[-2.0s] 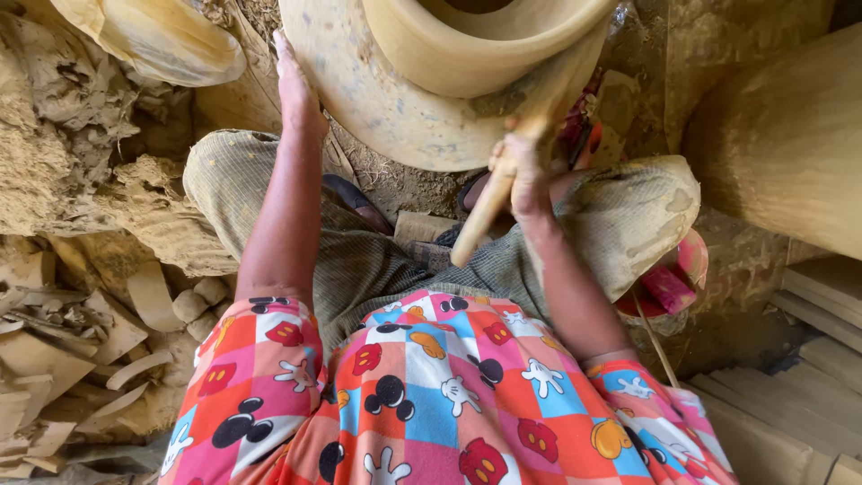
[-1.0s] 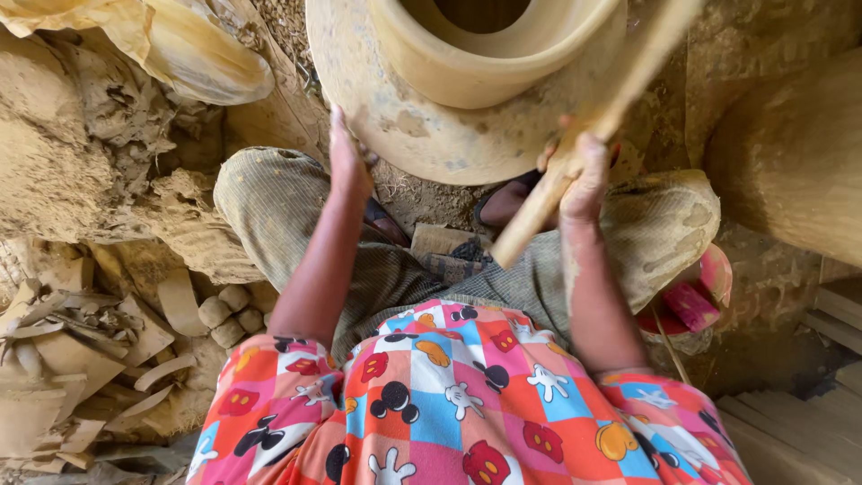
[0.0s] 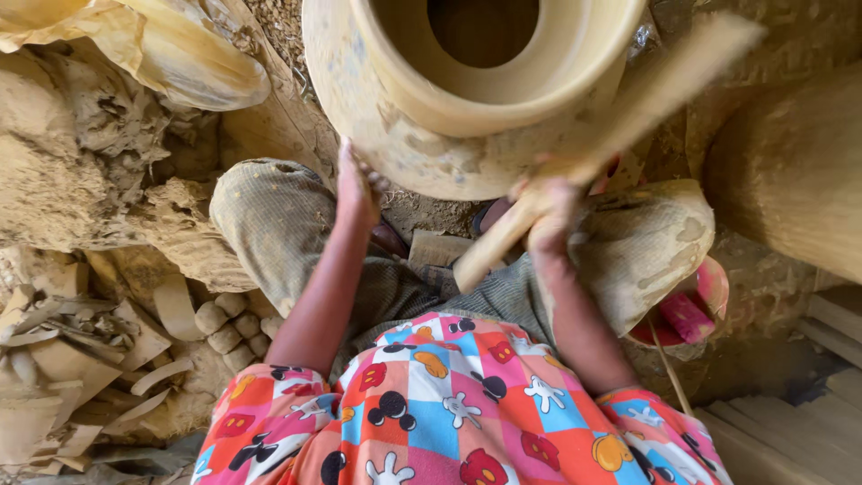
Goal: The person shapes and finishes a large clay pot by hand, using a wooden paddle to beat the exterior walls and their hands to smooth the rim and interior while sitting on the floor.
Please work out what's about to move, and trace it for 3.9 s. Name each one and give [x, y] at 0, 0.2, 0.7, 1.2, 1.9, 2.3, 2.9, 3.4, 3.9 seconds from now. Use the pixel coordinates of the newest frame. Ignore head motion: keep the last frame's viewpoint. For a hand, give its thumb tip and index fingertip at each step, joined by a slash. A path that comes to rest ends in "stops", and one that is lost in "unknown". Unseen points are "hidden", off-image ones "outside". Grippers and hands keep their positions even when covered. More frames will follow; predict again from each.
wooden paddle: [613, 137] [628, 152] [584, 179] [615, 163] [552, 166] [579, 161] [580, 158] [538, 166] [523, 166]
large flared clay pot: [490, 43] [492, 64] [504, 60] [488, 86] [467, 87] [471, 96] [475, 96] [479, 92] [485, 94]
round pottery turntable: [463, 92] [456, 108] [462, 104] [458, 118] [454, 115] [456, 123] stops
left hand: [347, 135]/[363, 141] [286, 94]/[305, 93] [304, 61]/[307, 52] [293, 71]/[298, 74] [308, 100]/[319, 102] [308, 110]/[310, 115] [325, 140]/[334, 143] [326, 128]/[332, 126] [280, 109]/[275, 111]
right hand: [593, 178]/[576, 147] [619, 216]/[604, 180] [614, 189]/[588, 163] [609, 185]/[589, 170] [554, 176]/[536, 170] [597, 171]/[568, 157] [593, 173]/[568, 157] [546, 180]/[524, 175] [516, 186]/[516, 170]

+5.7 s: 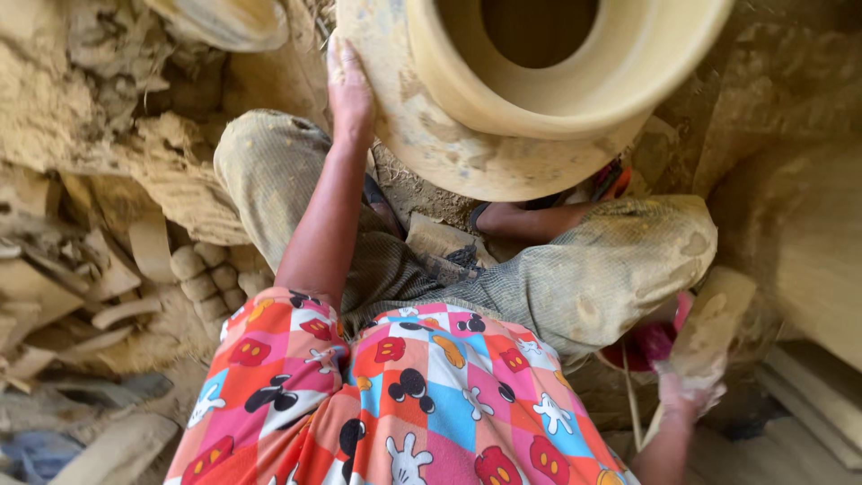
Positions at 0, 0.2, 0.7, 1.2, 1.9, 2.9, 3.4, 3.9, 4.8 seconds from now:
wooden paddle: [703, 344] [708, 320] [694, 305] [684, 312] [697, 321] stops
large flared clay pot: [555, 43] [552, 26] [544, 35] [536, 43] [546, 19] [538, 20] [552, 19] [547, 23] [547, 33]
round pottery turntable: [498, 84] [492, 77] [489, 85] [487, 92] [478, 93] [478, 93] [491, 90] [493, 88] [538, 113]
left hand: [342, 49]/[334, 33] [337, 73]/[319, 54] unknown
right hand: [657, 356]/[734, 346] [659, 340]/[732, 322] [644, 330]/[722, 298] [677, 291]/[745, 275] [741, 115]/[765, 76] [596, 136]/[642, 100] [622, 129]/[639, 87] [608, 127]/[610, 79] [619, 111]/[629, 85]

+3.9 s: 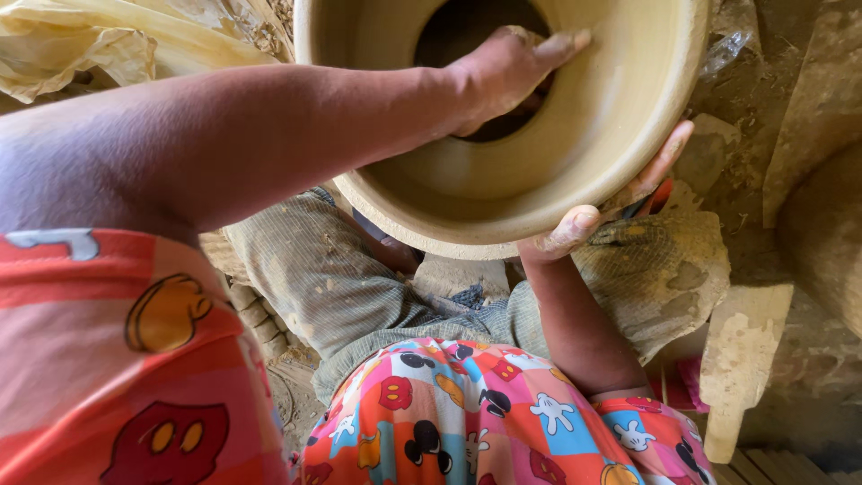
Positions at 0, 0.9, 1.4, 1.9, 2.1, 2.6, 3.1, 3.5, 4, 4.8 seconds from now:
large flared clay pot: [496, 84] [495, 96] [399, 21] outside outside outside outside [434, 24] [504, 41] [509, 5]
round pottery turntable: [465, 135] [512, 164] [467, 128] [451, 72] [444, 81] [456, 91] [469, 92] [481, 114] [483, 94] [480, 69]
small blue-gray scraper: hidden hidden hidden hidden hidden hidden hidden [831, 230] [667, 100] [679, 84]
left hand: [580, 37]/[555, 68] [510, 220]/[516, 211] [200, 119]/[228, 100] [267, 79]/[289, 71] [271, 82]/[292, 75] [286, 79]/[310, 73] [283, 80]/[308, 73] [281, 53]/[304, 49] [363, 100]/[379, 107] [356, 136]/[363, 129]
right hand: [568, 204]/[580, 136] [598, 166]/[617, 126] [728, 311]/[744, 298] [613, 205]/[664, 167] [631, 198]/[673, 176] [624, 179]/[657, 168] [641, 179]/[667, 173] outside [655, 75]/[673, 61] [665, 81]/[691, 46]

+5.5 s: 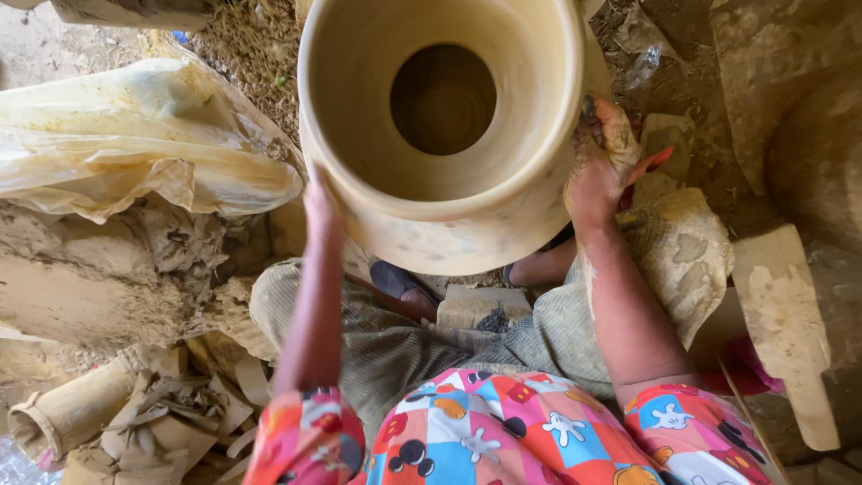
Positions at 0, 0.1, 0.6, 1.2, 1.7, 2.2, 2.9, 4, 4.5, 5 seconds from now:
large flared clay pot: [442, 94] [440, 95] [439, 112] [443, 113] [449, 113] [453, 125] [470, 128] [420, 114] [443, 128] [451, 117]
round pottery turntable: [455, 135] [455, 134] [453, 138] [453, 147] [464, 145] [460, 155] [466, 157] [442, 151] [442, 164] [444, 155]
small blue-gray scraper: [589, 110] [590, 111] [589, 121] [592, 125] [598, 130] hidden hidden hidden [591, 120] [584, 116]
left hand: [313, 166]/[333, 172] [349, 218]/[358, 217] [265, 92]/[282, 99] [276, 127]/[280, 133] [325, 202]/[305, 195] [374, 233]/[385, 231] [324, 171]/[314, 163] [290, 128]/[292, 125] stops
right hand: [580, 127]/[588, 102] [576, 128]/[587, 104] [576, 137]/[583, 111] [580, 136]/[590, 111] [583, 138]/[596, 120] [588, 137]/[597, 118] [600, 99]/[603, 86] [611, 108]/[625, 91] [563, 151]/[605, 105] [573, 127]/[577, 114]

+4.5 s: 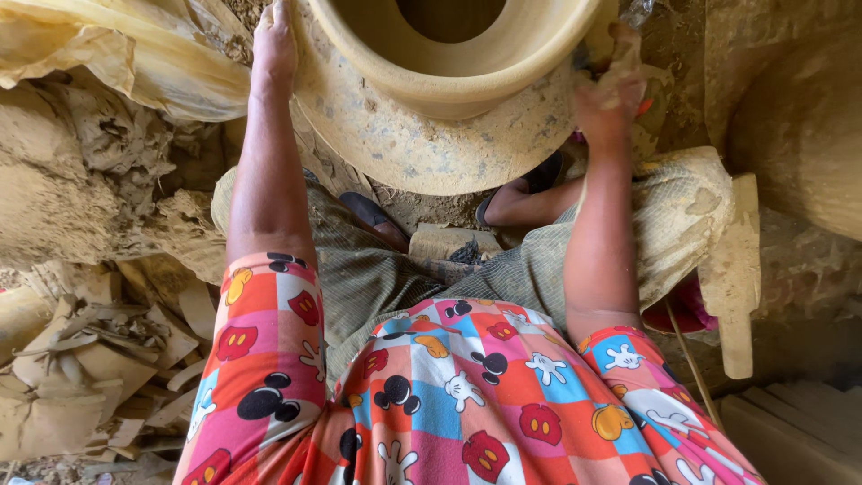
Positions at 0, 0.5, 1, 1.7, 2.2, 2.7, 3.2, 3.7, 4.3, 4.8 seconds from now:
large flared clay pot: [453, 32] [462, 22] [452, 10] outside [459, 16] [469, 22] [467, 27] outside stops
round pottery turntable: [442, 81] [444, 72] [445, 61] [451, 59] [450, 73] [448, 76] [450, 75] [426, 31] [415, 22] [472, 32]
small blue-gray scraper: [613, 40] [616, 23] hidden hidden hidden hidden [573, 40] [750, 77] hidden hidden
left hand: outside [282, 7]/[282, 5] [286, 34]/[281, 40] outside/[267, 15] [287, 69]/[272, 80] [348, 114]/[350, 111] [284, 84]/[277, 90] [268, 4]/[269, 5] [288, 98]/[281, 88] outside
right hand: [577, 74]/[630, 24] [603, 35]/[608, 22] [562, 14]/outside [540, 16]/outside [552, 19]/outside [564, 23]/[573, 3] [573, 31]/[585, 10] [816, 67]/[810, 56] [650, 123]/[662, 122] outside

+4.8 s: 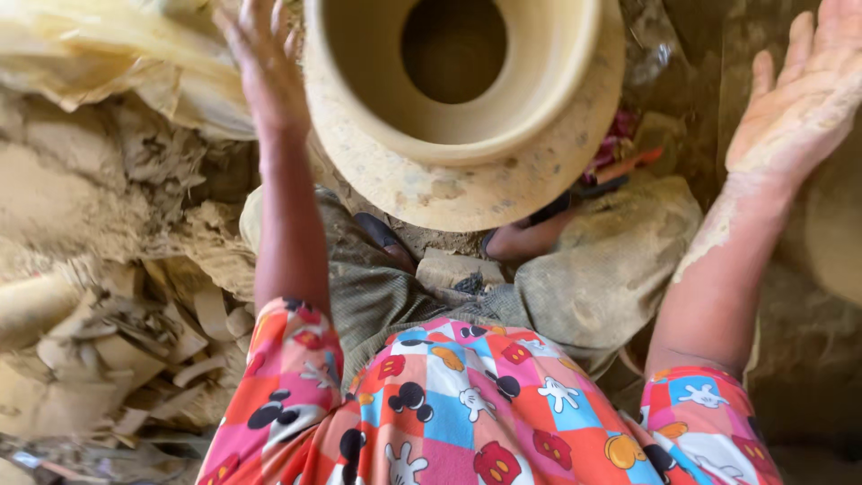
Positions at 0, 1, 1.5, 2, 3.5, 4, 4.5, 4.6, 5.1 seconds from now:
large flared clay pot: [454, 57] [481, 35] [496, 32] [520, 31] stops
small clay ball: hidden hidden hidden hidden [260, 319] [375, 201] [443, 217] [452, 219] [473, 224]
right hand: [861, 74]/[836, 8] outside outside [469, 60]/[469, 46] [361, 220]/[377, 172] [323, 246]/[330, 179] [437, 239]/[425, 177] [444, 243]/[432, 192] [453, 247]/[451, 206]

